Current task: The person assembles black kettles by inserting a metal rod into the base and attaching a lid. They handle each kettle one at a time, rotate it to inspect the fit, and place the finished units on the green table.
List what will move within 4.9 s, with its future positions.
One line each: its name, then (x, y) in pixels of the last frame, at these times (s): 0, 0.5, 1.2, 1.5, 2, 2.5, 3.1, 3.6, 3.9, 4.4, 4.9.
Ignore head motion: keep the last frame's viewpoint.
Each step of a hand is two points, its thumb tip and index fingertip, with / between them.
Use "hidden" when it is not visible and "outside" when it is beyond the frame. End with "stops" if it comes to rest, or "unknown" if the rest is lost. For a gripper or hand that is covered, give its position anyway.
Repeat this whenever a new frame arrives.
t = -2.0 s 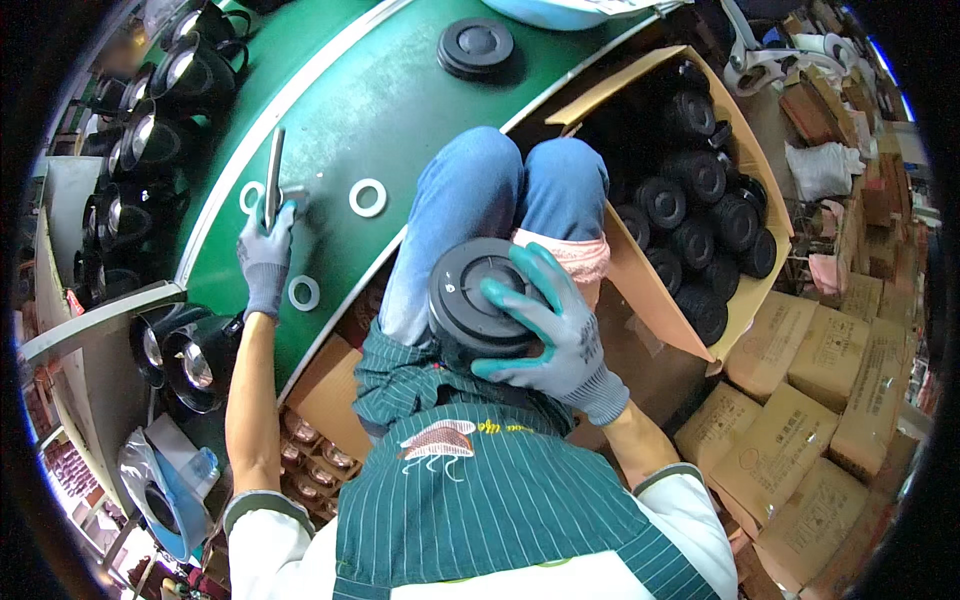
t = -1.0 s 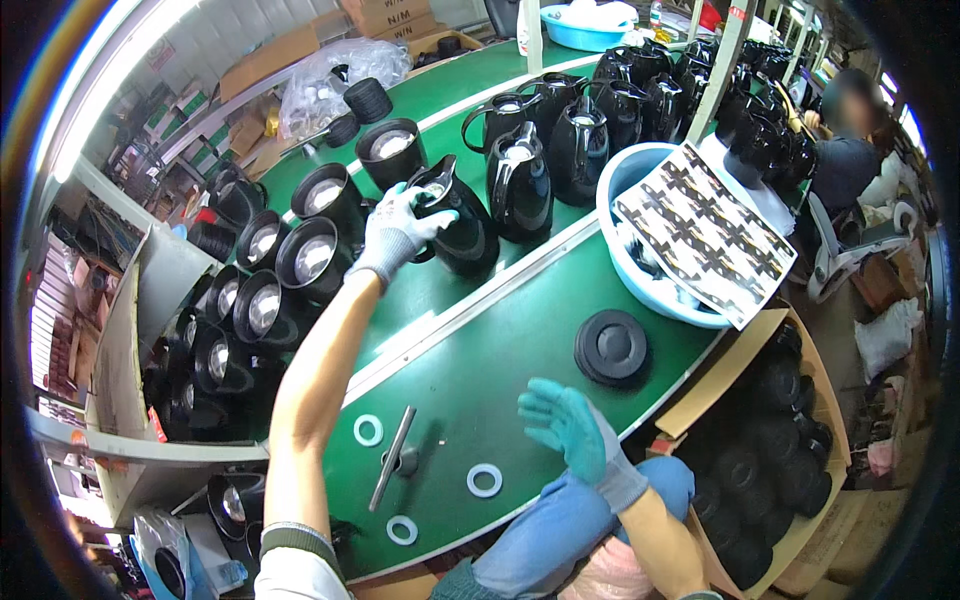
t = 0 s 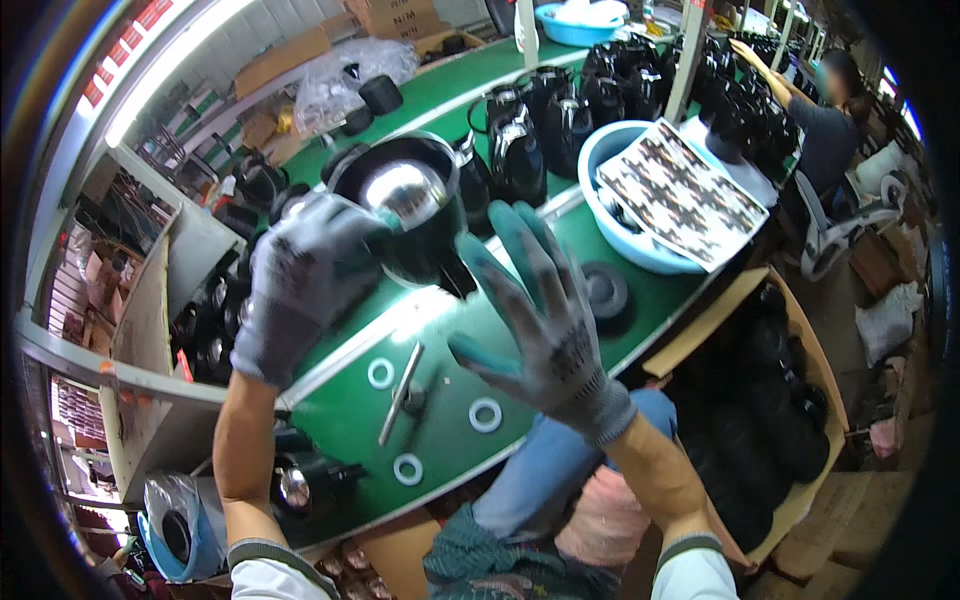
black kettle: (405, 207) (492, 408) (461, 411) (466, 417) (477, 470) (493, 473) (498, 471) (494, 469) (480, 469) (486, 452) (515, 459)
round black base cap: (603, 291) (603, 291) (587, 282) (568, 306) (548, 492) (604, 477) (603, 496) (606, 483) (588, 486) (586, 475) (600, 496)
left hand: (372, 257)/(377, 224) (404, 422)/(395, 391) (461, 451)/(466, 427) (463, 446)/(467, 424) (462, 460)/(473, 441) (431, 463)/(419, 434) (435, 433)/(444, 411) (453, 469)/(457, 446) (420, 469)/(424, 439) (418, 440)/(433, 422) (412, 450)/(453, 412)
right hand: (469, 348)/(471, 255) (522, 479)/(545, 446) (562, 298)/(610, 252) (547, 350)/(581, 271) (533, 566)/(541, 465) (591, 498)/(596, 412) (551, 568)/(604, 439) (584, 539)/(615, 443) (579, 555)/(610, 475) (583, 520)/(612, 453) (624, 488)/(646, 434)

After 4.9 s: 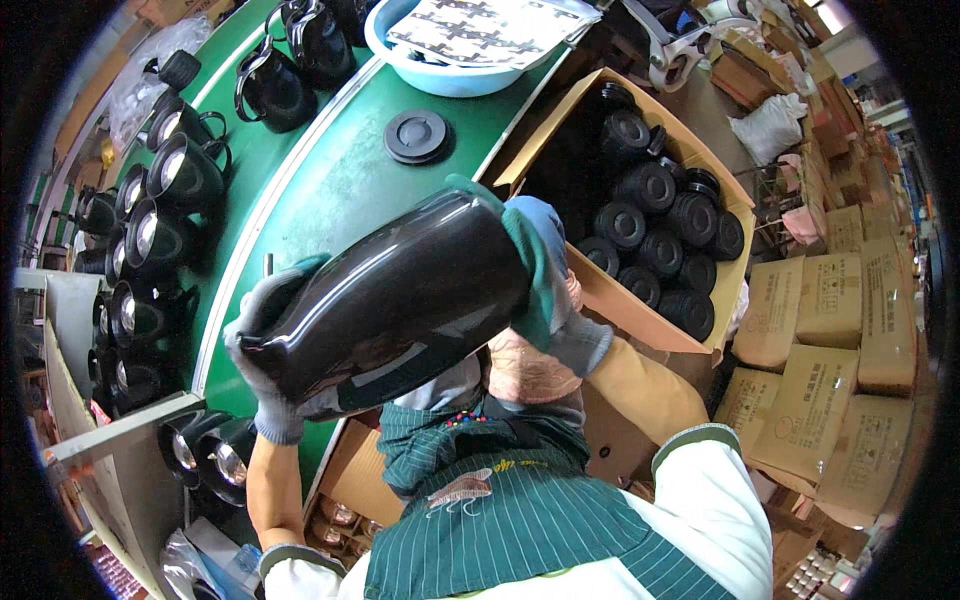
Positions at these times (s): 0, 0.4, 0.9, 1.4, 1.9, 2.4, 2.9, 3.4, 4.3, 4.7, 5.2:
black kettle: (390, 304) (501, 335) (474, 364) (482, 388) stops
metal T-handle wrench: (269, 267) (269, 267) (405, 281) (502, 311) (496, 363) (474, 339) (471, 334) (490, 368) (478, 317) (490, 334) (489, 365)
round black base cap: (483, 295) (505, 311) (481, 340) (489, 361) (489, 381) (475, 374) (458, 357) (498, 394) (502, 361) (493, 381) (479, 394)
left hand: (264, 319)/(299, 273) (399, 395)/(397, 356) (385, 324)/(375, 271) (515, 376)/(479, 316) (450, 318)/(460, 284) (518, 262)/(517, 257) (588, 265)/(594, 272) (492, 342)/(462, 338) (509, 358)/(453, 323) (503, 378)/(468, 323) (472, 402)/(485, 335)
right hand: (507, 278)/(503, 214) (523, 322)/(500, 265) (555, 284)/(498, 250) (473, 232)/(432, 237) (520, 341)/(518, 318) (531, 482)/(545, 452) (466, 492)/(455, 459) (565, 414)/(524, 378) (466, 257)/(451, 267) (496, 268)/(487, 274) (562, 323)/(534, 333)

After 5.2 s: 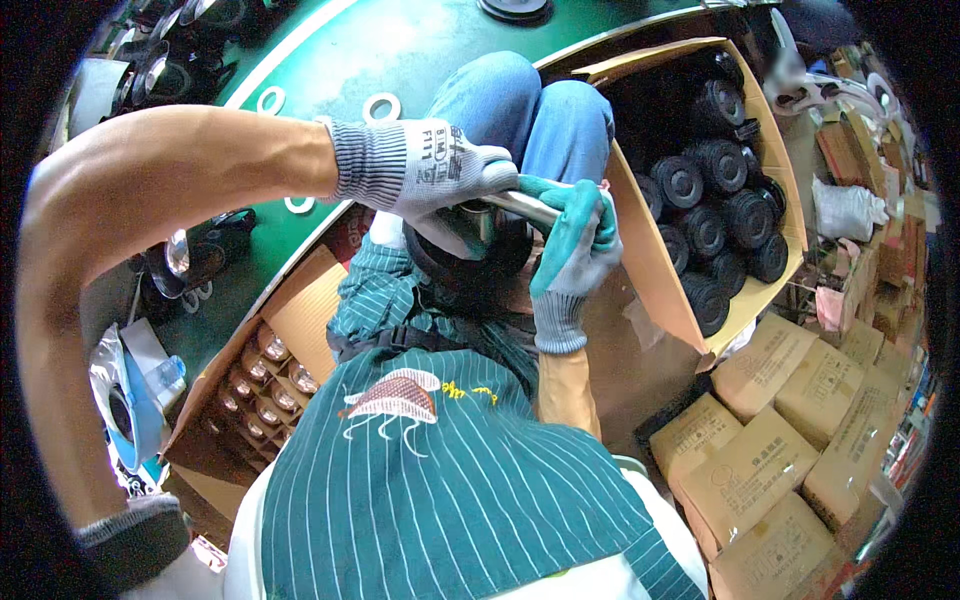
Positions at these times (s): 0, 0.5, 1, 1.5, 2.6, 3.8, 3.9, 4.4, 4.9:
black kettle: (468, 258) (483, 236) (499, 50) outside outside stops
black kettle: outside outside outside outside (384, 9) (382, 112) (381, 114) (389, 143) (397, 123)
metal T-handle wrench: (495, 207) (412, 79) (296, 84) stops
round black base cap: (468, 240) (488, 212) hidden hidden hidden hidden hidden hidden hidden
round black base cap: (514, 6) (514, 6) (514, 6) (514, 6) (514, 6) (430, 33) (432, 37) (459, 90) (516, 84)
left hand: (456, 258)/(502, 190) (413, 119)/(399, 81) (373, 127)/(339, 47) outside (274, 105)/(261, 83) (362, 114)/(390, 108) (363, 115)/(392, 109) (383, 145)/(409, 138) (313, 90)/(314, 55)
right hand: (596, 207)/(558, 209) (467, 291)/(512, 192) (609, 13)/(579, 8) outside (415, 70)/(441, 16) (420, 136)/(418, 6) (425, 144)/(422, 8) (438, 218)/(457, 46) (517, 108)/(516, 60)

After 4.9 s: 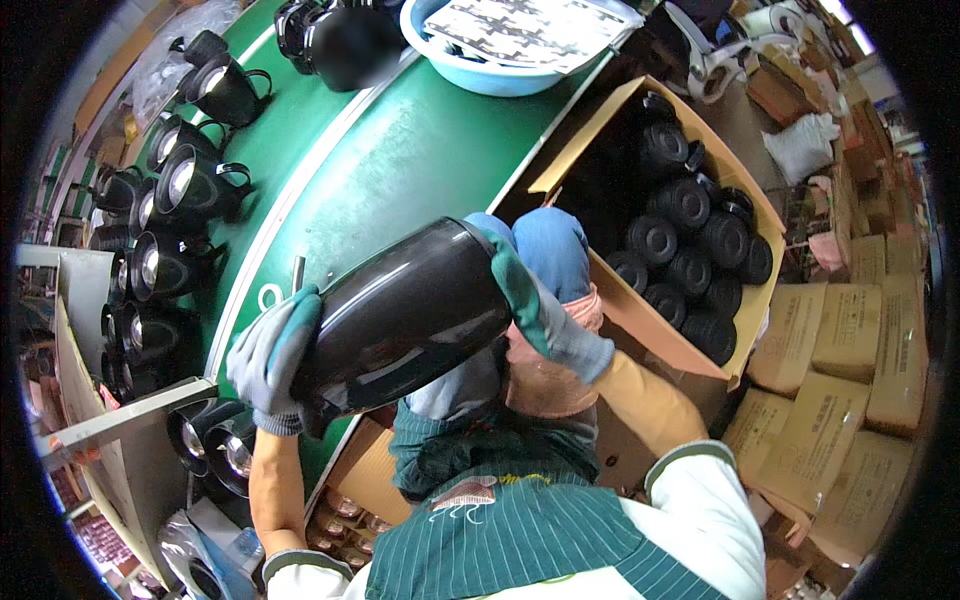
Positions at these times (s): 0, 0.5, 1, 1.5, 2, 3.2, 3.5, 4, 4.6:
black kettle: (398, 319) (392, 330) (398, 322) (407, 325) (414, 345) (288, 91) (296, 85) stops
black kettle: (225, 91) (225, 91) (225, 91) (225, 91) (225, 91) (225, 91) (225, 86) (225, 92) (402, 284)
round black base cap: (489, 270) (488, 295) (497, 284) (506, 290) (511, 342) hidden hidden hidden hidden
silvered glass flask liner: (211, 81) (211, 81) (211, 81) (211, 81) (211, 81) (216, 76) (217, 74) (198, 70) (444, 281)
left hand: (320, 326)/(308, 298) (316, 331)/(317, 304) (334, 325)/(321, 296) (331, 322)/(321, 287) (342, 331)/(351, 313) (254, 65)/(251, 63) (222, 104)/(213, 87) (187, 159)/(184, 115) (318, 345)/(307, 313)
right hand: (498, 296)/(478, 231) (491, 353)/(473, 228) (497, 326)/(487, 231) (498, 332)/(497, 249) (508, 378)/(505, 248) (508, 195)/(487, 199) (505, 196)/(482, 204) (321, 198)/(301, 79) (467, 394)/(493, 336)

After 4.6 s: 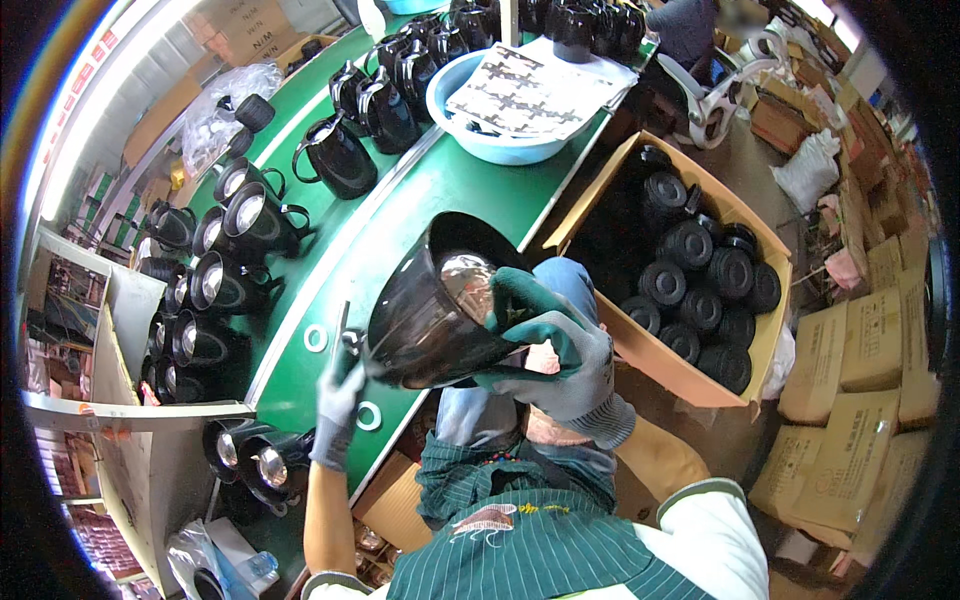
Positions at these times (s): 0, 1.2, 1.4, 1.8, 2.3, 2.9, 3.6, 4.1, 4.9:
black kettle: (439, 303) (375, 327) (389, 346) (408, 342) (435, 384) (449, 381) (442, 371) (473, 394) (358, 505)
round black base cap: hidden hidden (660, 286) (665, 278) (510, 351) (530, 341) (534, 336) (531, 338) (444, 481)
silvered glass flask liner: (468, 285) (425, 293) (421, 287) (438, 280) hidden hidden hidden hidden (326, 532)
left hand: (364, 367)/(356, 342) (354, 334)/(409, 321) (371, 355)/(434, 349) (395, 363)/(442, 357) (401, 380)/(422, 367) (391, 381)/(382, 356) (385, 360)/(371, 334) (395, 388)/(396, 360) (377, 530)/(389, 494)
right hand: (486, 385)/(506, 336) (640, 264)/(677, 255) (641, 291)/(682, 258) (651, 288)/(677, 248) (515, 435)/(500, 301) (520, 355)/(509, 302) (537, 342)/(521, 286) (505, 368)/(495, 315) (496, 517)/(389, 474)

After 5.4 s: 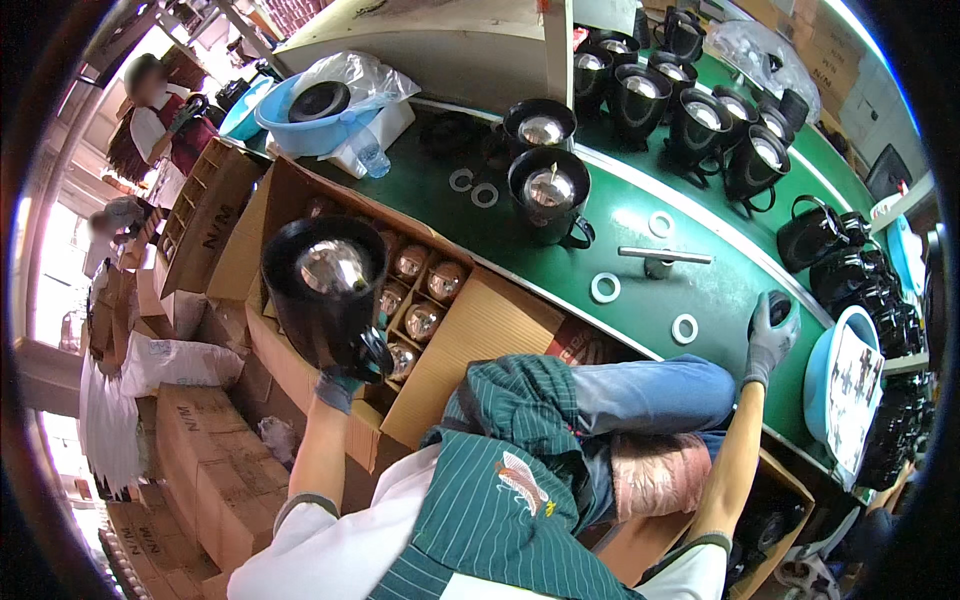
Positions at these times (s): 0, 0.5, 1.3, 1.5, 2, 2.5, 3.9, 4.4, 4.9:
black kettle: (327, 292) (565, 326) (306, 256) (203, 134) hidden hidden hidden hidden hidden
black kettle: (756, 162) (756, 162) (756, 162) (756, 162) (756, 162) (756, 162) (756, 162) (756, 162) (787, 231)
round black base cap: (777, 310) (754, 344) stops
silvered glass flask liner: (333, 267) (441, 290) (623, 329) (592, 333) (493, 338) (338, 286) hidden hidden hidden
left hand: (336, 319)/(368, 309) (524, 292)/(547, 258) (243, 300)/(256, 285) (182, 172)/(202, 156) (471, 370)/(475, 294) (299, 292)/(302, 279) (308, 276)/(275, 281) (736, 180)/(757, 149) (758, 231)/(778, 223)
right hand: (763, 297)/(792, 300) (638, 341)/(619, 312) (644, 337)/(612, 318) (606, 345)/(574, 328) (546, 330)/(534, 309) (422, 298)/(435, 287) (586, 320)/(573, 298) (710, 409)/(682, 375) (758, 325)/(807, 305)

